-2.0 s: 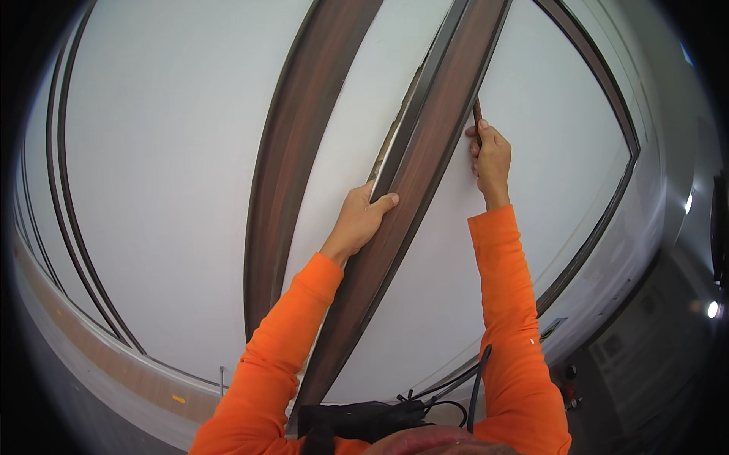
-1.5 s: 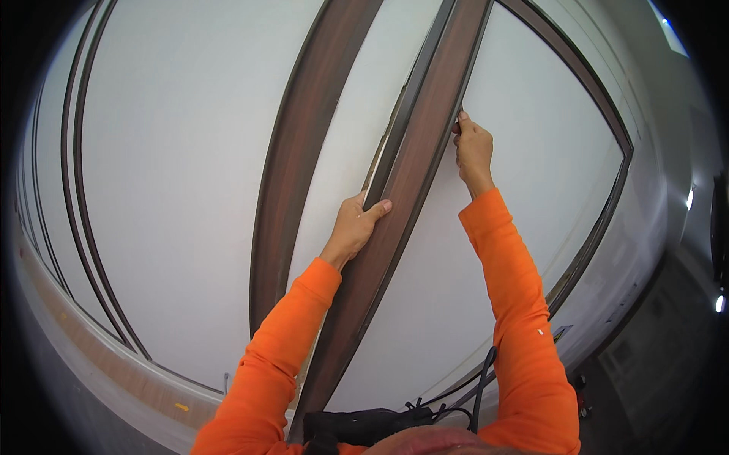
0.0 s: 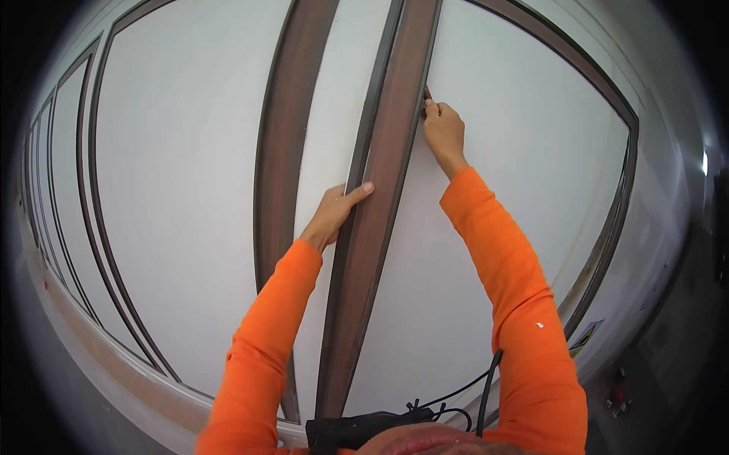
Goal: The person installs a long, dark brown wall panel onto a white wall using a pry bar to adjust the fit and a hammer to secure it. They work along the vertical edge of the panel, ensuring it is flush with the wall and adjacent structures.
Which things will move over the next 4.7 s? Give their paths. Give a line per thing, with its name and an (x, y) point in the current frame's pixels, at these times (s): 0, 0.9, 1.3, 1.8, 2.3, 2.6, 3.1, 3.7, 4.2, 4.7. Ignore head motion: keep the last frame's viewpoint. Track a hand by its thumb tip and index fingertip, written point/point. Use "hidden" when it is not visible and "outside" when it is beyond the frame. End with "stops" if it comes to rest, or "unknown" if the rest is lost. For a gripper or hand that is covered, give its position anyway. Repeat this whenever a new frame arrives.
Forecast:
rusty flat metal pry bar: (428, 100) (419, 74) (418, 72) (429, 85) (459, 124) (459, 119) (324, 137) (355, 103) (352, 97) (349, 86)
dark brown rectangular wooden trim frame: (380, 184) (367, 184) (364, 179) (364, 179) (360, 180) (363, 181) (380, 190) (383, 172) (387, 161) (387, 146)
left hand: (373, 185)/(366, 195) (363, 173)/(357, 182) (361, 171)/(354, 181) (361, 171)/(351, 183) (356, 170)/(348, 181) (356, 170)/(355, 178) (362, 178)/(353, 168) (361, 180)/(358, 164) (365, 191)/(365, 176) (368, 190)/(361, 174)
right hand: (431, 101)/(427, 117) (421, 82)/(413, 99) (420, 80)/(418, 97) (435, 96)/(441, 110) (466, 145)/(463, 148) (459, 137)/(450, 137) (320, 151)/(311, 147) (350, 110)/(336, 112) (344, 100)/(332, 106) (343, 89)/(335, 96)

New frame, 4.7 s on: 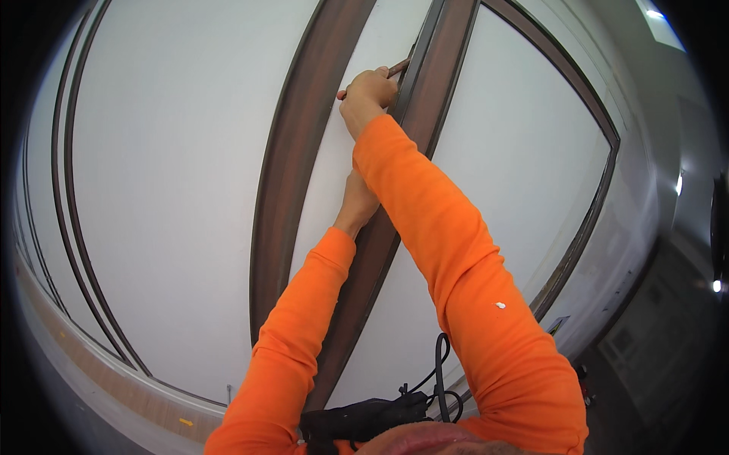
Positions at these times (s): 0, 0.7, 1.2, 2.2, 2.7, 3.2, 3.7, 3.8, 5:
rusty flat metal pry bar: (392, 72) (395, 75) (390, 80) (514, 93) (461, 83) (461, 80) (464, 64) (470, 63) (455, 63)
dark brown rectangular wooden trim frame: (421, 136) (419, 142) (412, 151) (398, 153) (393, 153) (392, 155) (399, 156) (406, 156) (387, 152)
left hand: (400, 176)/(389, 160) (398, 177)/(388, 162) (395, 174)/(386, 166) (399, 140)/(377, 154) (401, 140)/(370, 154) (400, 142)/(370, 159) (406, 143)/(378, 160) (410, 144)/(381, 160) (394, 137)/(376, 154)
right hand: (387, 74)/(373, 79) (389, 74)/(373, 77) (383, 86)/(371, 90) (504, 114)/(495, 114) (464, 94)/(458, 98) (465, 87)/(456, 97) (465, 70)/(455, 82) (470, 71)/(462, 82) (458, 70)/(451, 80)

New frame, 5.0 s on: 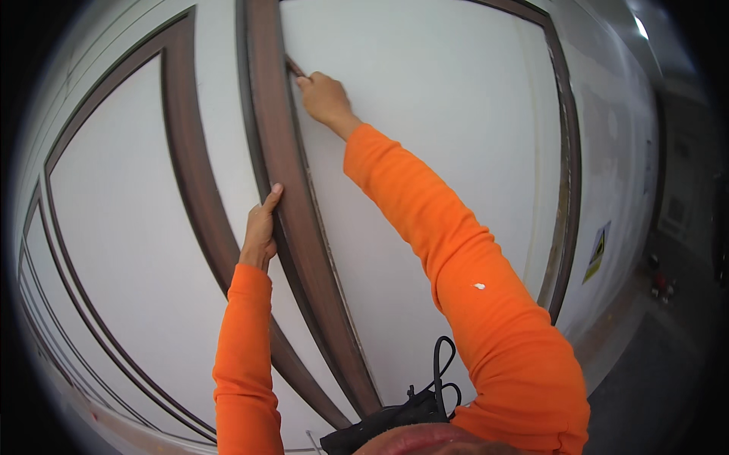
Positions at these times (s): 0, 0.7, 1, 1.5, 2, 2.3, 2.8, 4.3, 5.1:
rusty flat metal pry bar: (298, 72) (439, 243) (469, 268) (573, 204) (585, 184) (583, 184) (611, 190) (582, 349) outside
dark brown rectangular wooden trim frame: (290, 193) (289, 190) (289, 191) (285, 194) (283, 190) (287, 192) (295, 208) (437, 406) (437, 406)
left hand: (279, 183)/(289, 197) (278, 180)/(281, 192) (279, 182)/(286, 195) (269, 181)/(279, 197) (257, 184)/(259, 195) (254, 189)/(259, 200) (247, 202)/(257, 198) unknown
right hand: (302, 78)/(310, 86) (443, 261)/(446, 269) (469, 289)/(468, 301) (559, 218)/(563, 215) (570, 189)/(577, 189) (567, 184)/(571, 185) (594, 186)/(592, 189) (570, 358)/(570, 359) outside

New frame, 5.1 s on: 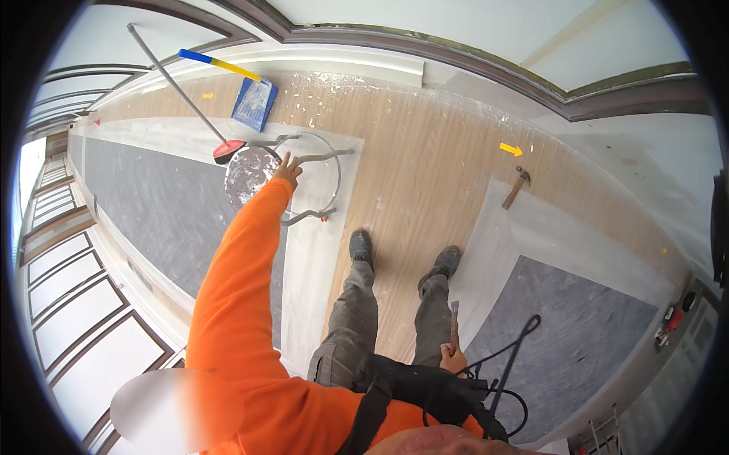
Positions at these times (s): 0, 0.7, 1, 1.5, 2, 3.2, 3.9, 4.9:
rusty flat metal pry bar: (453, 332) (472, 336) (530, 327) hidden hidden hidden hidden hidden
round paint-spattered metal stool: (262, 179) (436, 204) (536, 289) (536, 289) hidden hidden hidden hidden
left hand: (291, 186)/(291, 182) (462, 228)/(474, 216) (388, 282)/(397, 267) (512, 183)/(505, 168) unknown
right hand: (444, 343)/(445, 343) (457, 343)/(456, 344) (519, 332)/(519, 333) unknown

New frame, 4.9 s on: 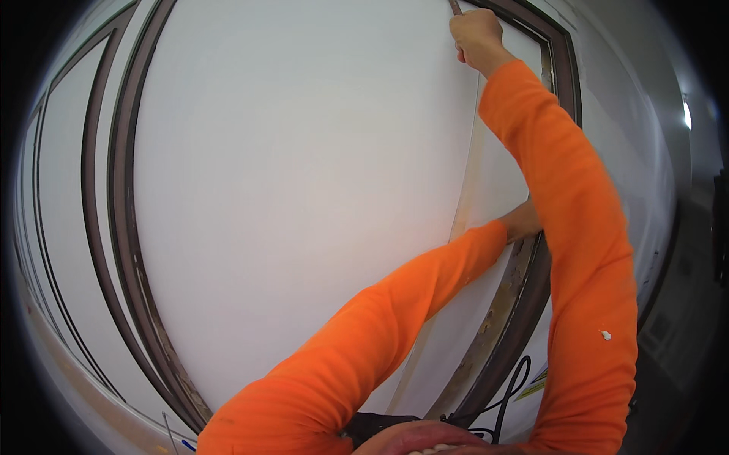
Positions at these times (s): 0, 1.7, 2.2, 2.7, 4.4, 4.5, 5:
rusty flat metal pry bar: (457, 10) outside outside outside outside outside outside
dark brown rectangular wooden trim frame: (123, 233) (102, 230) (103, 248) (88, 191) (103, 233) (99, 219) (97, 224)
left hand: (565, 224)/(563, 213) (487, 355)/(488, 329) (491, 334)/(480, 317) (446, 94)/(449, 104) outside outside outside
right hand: (465, 28)/(461, 33) (419, 2)/(421, 2) outside outside (558, 205)/(548, 216) stops

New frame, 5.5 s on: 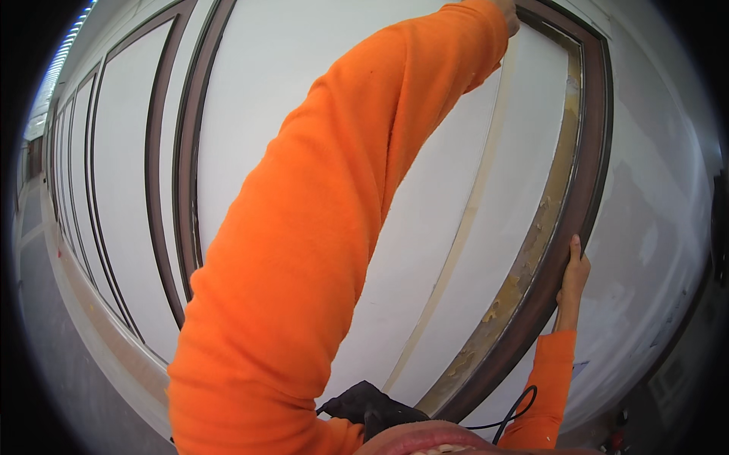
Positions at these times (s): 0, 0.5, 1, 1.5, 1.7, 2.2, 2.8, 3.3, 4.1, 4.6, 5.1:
rusty flat metal pry bar: (450, 1) (433, 8) (457, 10) (446, 8) (442, 7) (433, 5) (451, 9) (456, 9) (466, 10) outside (484, 21)
dark brown rectangular wooden trim frame: (186, 216) (167, 197) (167, 178) (175, 189) (174, 159) (177, 186) (172, 190) (174, 161) (176, 229) (178, 230) (175, 213)
left hand: (481, 26)/(477, 25) (422, 18)/(429, 32) (448, 19)/(456, 29) (448, 14)/(452, 20) outside/(426, 2) (419, 8)/(424, 15) (464, 17)/(463, 28) outside (363, 17)/(354, 7) (189, 178)/(162, 167) (184, 182)/(159, 165)
right hand: (573, 233)/(563, 240) (563, 224)/(556, 230) (564, 229)/(556, 236) (563, 232)/(552, 241) (563, 229)/(553, 236) (561, 230)/(553, 235) (555, 227)/(547, 247) (559, 230)/(553, 248) (471, 14)/(470, 21) outside (488, 28)/(484, 26)

